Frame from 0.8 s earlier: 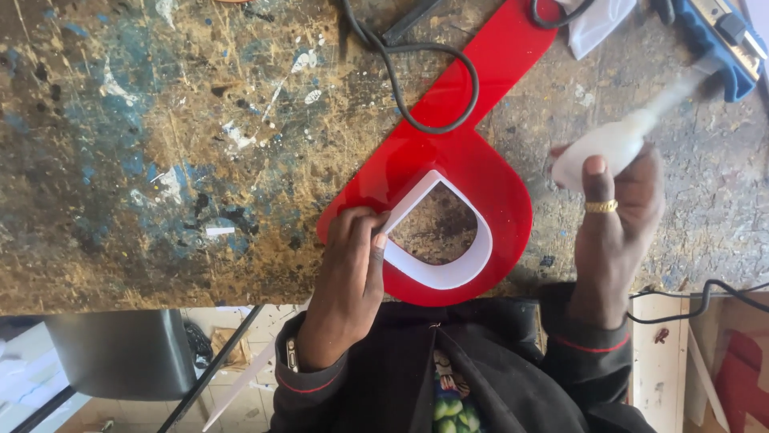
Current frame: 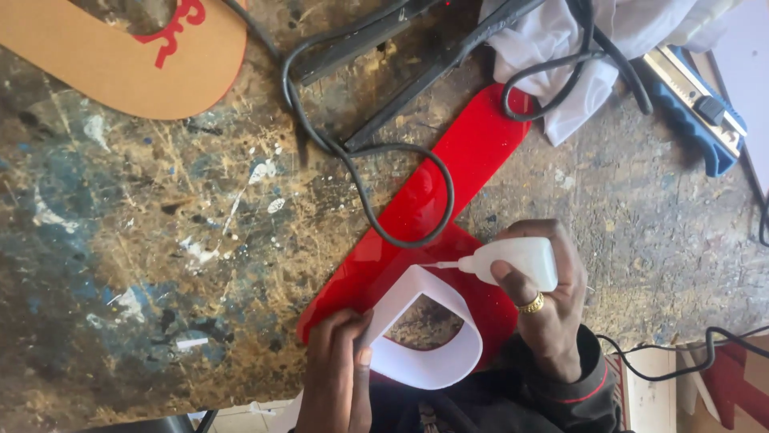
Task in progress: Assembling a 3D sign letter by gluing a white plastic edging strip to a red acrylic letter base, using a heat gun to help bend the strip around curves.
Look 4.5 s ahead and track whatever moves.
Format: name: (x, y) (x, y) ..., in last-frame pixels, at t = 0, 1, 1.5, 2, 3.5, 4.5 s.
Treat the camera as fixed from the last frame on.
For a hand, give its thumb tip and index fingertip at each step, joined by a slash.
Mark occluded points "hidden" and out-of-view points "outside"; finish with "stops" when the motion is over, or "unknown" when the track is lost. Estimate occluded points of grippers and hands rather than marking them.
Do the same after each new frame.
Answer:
translucent white glue bottle: (514, 262) (515, 239) (503, 237) (450, 240) (435, 248) (597, 236)
white plastic edging strip: (390, 306) (387, 313) (385, 317) (379, 319) (382, 321) (386, 311)
left hand: (361, 346)/(371, 317) (365, 345)/(372, 332) (373, 346)/(369, 338) (373, 348)/(367, 341) (375, 348)/(369, 346) (363, 352)/(361, 343)
right hand: (501, 269)/(504, 243) (499, 247)/(502, 224) (473, 250)/(474, 224) (398, 261)/(422, 234) (374, 271)/(406, 257) (593, 270)/(628, 240)

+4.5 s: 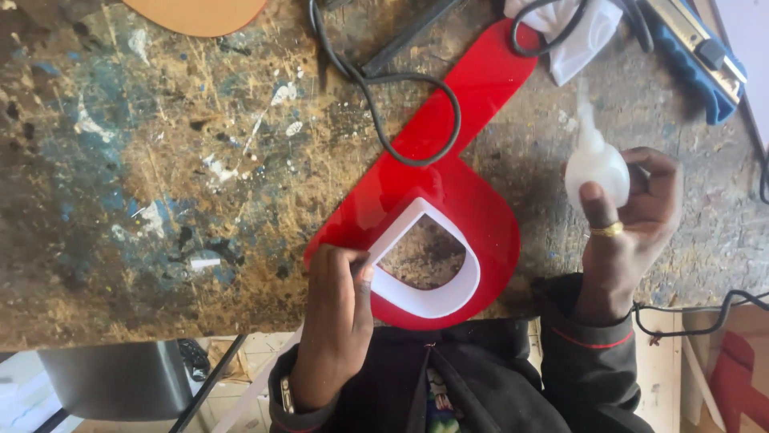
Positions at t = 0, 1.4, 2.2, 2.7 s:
right hand: (590, 188)/(625, 167) (466, 292)/(465, 254) (440, 210)/(444, 235) (436, 213)/(451, 250)

